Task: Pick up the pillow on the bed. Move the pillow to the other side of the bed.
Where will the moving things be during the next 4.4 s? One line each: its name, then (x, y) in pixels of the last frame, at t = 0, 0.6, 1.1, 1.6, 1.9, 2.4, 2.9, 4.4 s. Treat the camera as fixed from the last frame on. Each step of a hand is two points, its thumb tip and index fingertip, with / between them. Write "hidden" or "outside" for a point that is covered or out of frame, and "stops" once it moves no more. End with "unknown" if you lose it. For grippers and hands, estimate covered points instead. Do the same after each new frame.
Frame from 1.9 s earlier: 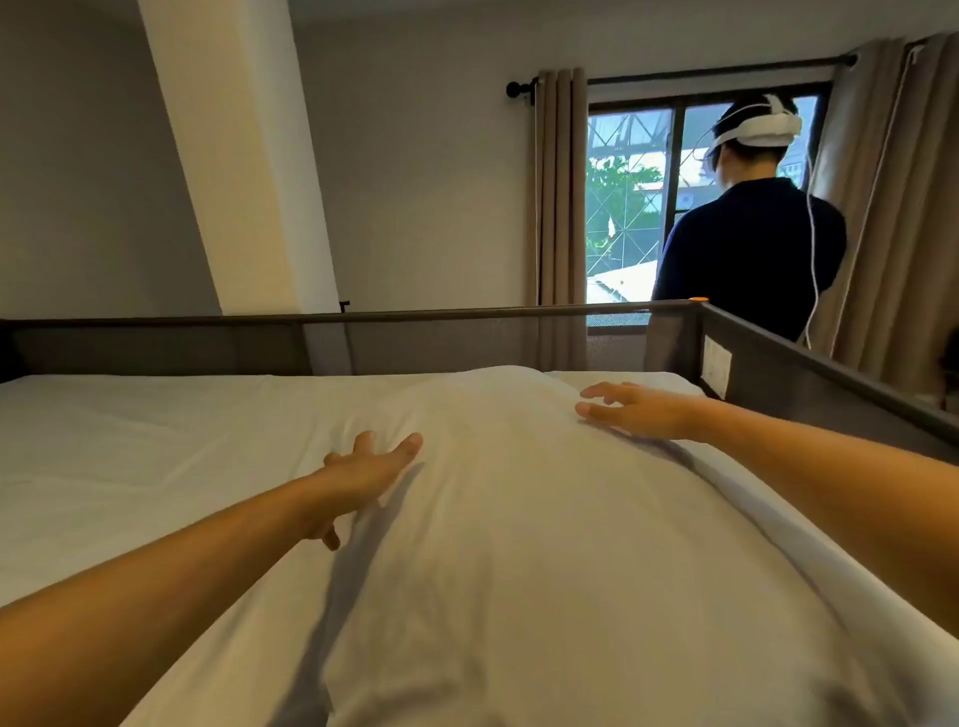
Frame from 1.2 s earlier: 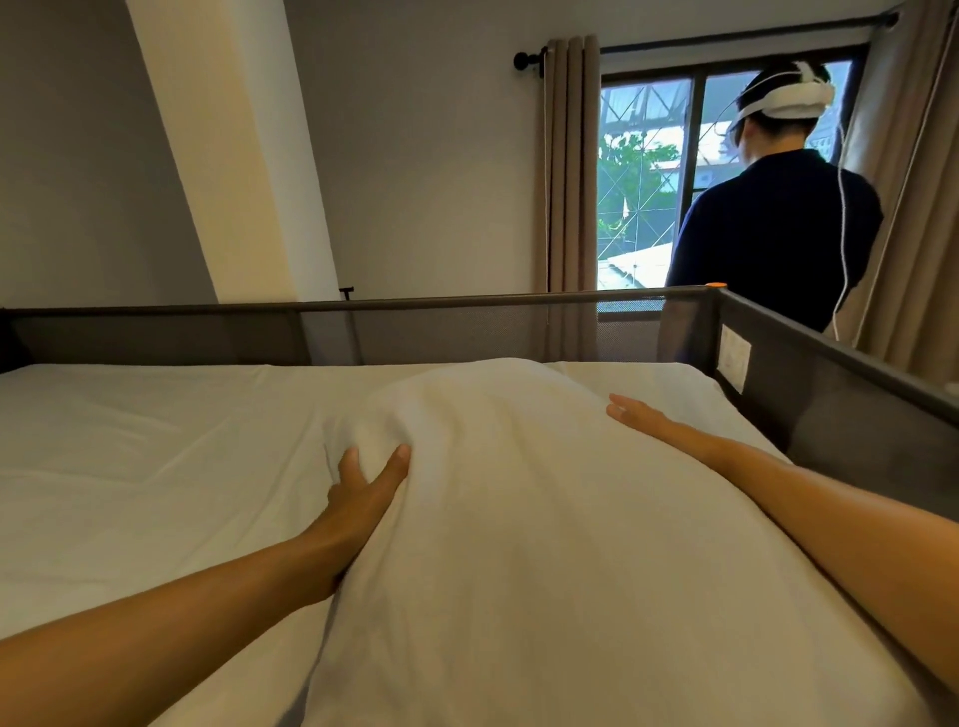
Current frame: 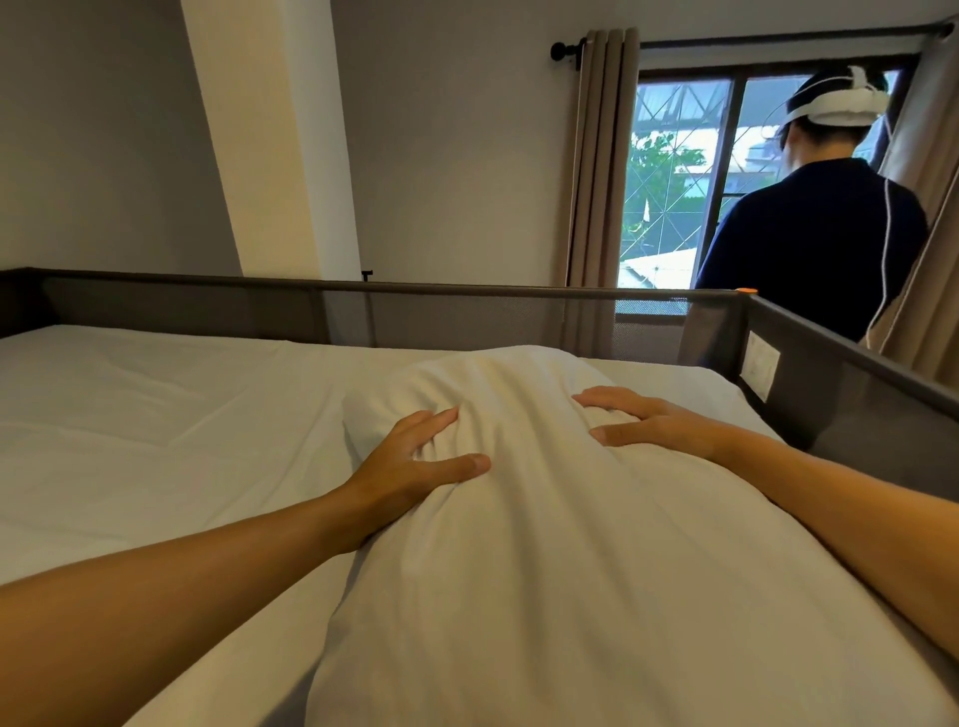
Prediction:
white pillow: (577, 510) (548, 394) hidden hidden hidden hidden hidden hidden
left hand: (483, 450)/(454, 398) (438, 276)/(408, 168) unknown
right hand: (587, 428)/(569, 395) (566, 242)/(543, 167) unknown

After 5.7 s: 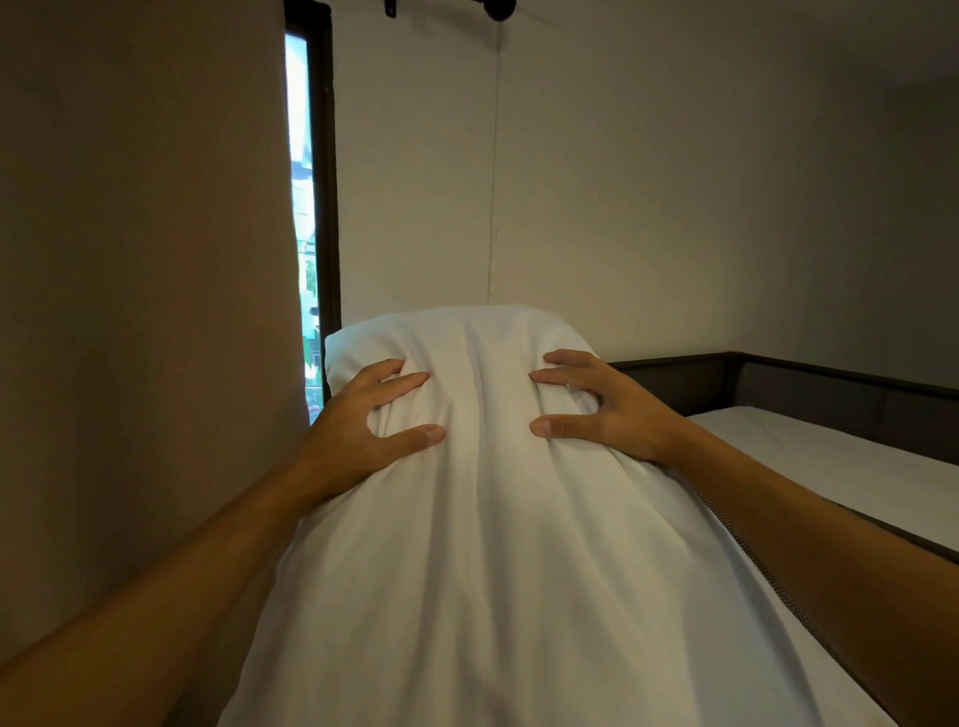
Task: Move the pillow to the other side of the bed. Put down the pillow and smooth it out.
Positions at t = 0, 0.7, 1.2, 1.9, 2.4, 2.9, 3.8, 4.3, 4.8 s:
white pillow: (502, 525) (602, 398) (659, 365) (744, 362) (768, 341) (730, 384) (713, 435) (701, 432) (703, 438)
left hand: (437, 430)/(427, 368) (562, 309)/(548, 272) (634, 281)/(633, 251) (723, 281)/(734, 266) (748, 263)/(757, 243) (722, 316)/(738, 304) (700, 376)/(719, 373) (687, 373)/(705, 370) (679, 385)/(693, 380)
right hand: (536, 429)/(526, 376) (628, 300)/(619, 273) (701, 279)/(703, 257) (797, 275)/(807, 268) (819, 257)/(836, 246) (775, 324)/(792, 316) (743, 386)/(765, 383) (729, 385)/(751, 384) (733, 403)/(757, 405)

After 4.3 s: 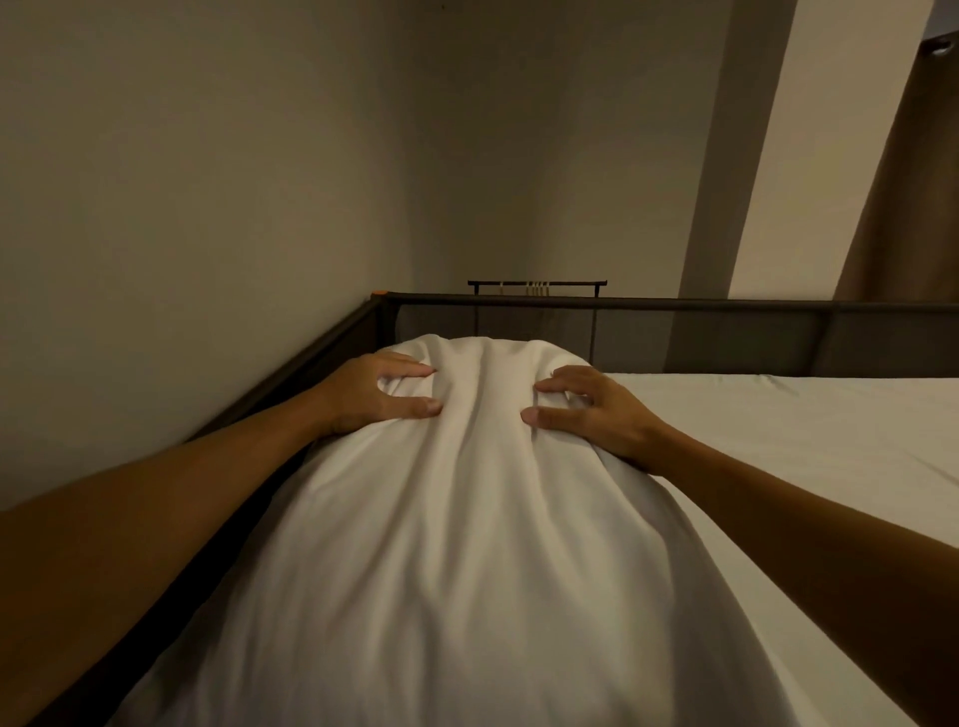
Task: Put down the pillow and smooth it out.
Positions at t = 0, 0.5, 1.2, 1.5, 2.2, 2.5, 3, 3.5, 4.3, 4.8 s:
left hand: (439, 409)/(439, 371) (422, 439)/(422, 399) (425, 422)/(422, 387) (419, 413)/(411, 391) (473, 398)/(474, 377) (425, 404)/(424, 386) (472, 450)/(477, 412) (447, 511)/(449, 436) (450, 400)/(447, 366) (442, 400)/(441, 384)
right hand: (526, 406)/(536, 381) (547, 444)/(555, 418) (544, 437)/(554, 414) (544, 422)/(556, 406) (492, 393)/(499, 381) (533, 404)/(546, 407) (505, 450)/(514, 421) (513, 519)/(522, 449) (538, 406)/(551, 377) (531, 404)/(550, 404)

